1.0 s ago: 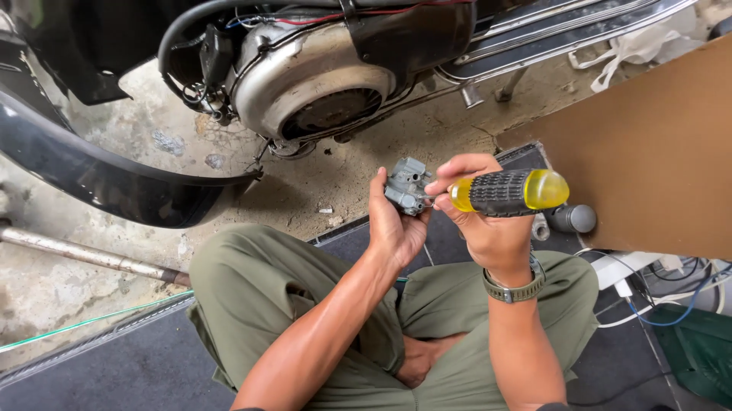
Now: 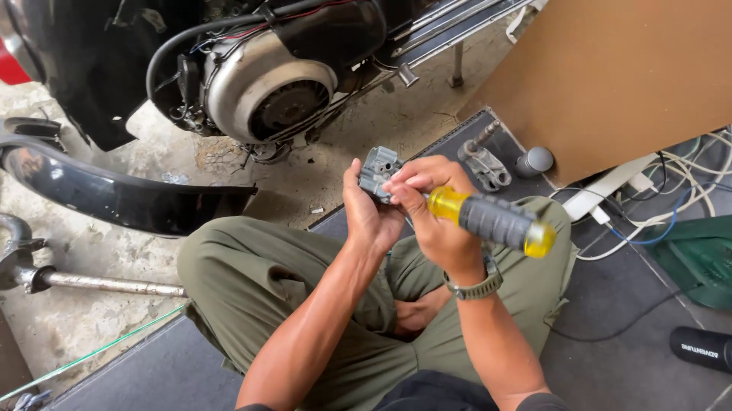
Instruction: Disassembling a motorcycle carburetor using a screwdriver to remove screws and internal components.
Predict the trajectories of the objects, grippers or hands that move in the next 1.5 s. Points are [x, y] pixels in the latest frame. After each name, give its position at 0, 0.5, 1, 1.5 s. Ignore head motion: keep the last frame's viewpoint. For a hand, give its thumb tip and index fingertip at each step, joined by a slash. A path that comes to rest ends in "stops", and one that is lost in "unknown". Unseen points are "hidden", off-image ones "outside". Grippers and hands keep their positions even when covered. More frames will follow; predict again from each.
grey metal carburetor: [380, 174] [361, 170] [353, 173] [365, 160]
yellow and black screwdriver: [475, 215] [448, 284] [636, 196] [615, 174]
left hand: [355, 158]/[387, 169] [337, 160]/[368, 159] [329, 161]/[356, 159] [340, 148]/[369, 145]
right hand: [396, 185]/[412, 186] [384, 234]/[373, 227] [624, 159]/[607, 173] [572, 151]/[574, 146]

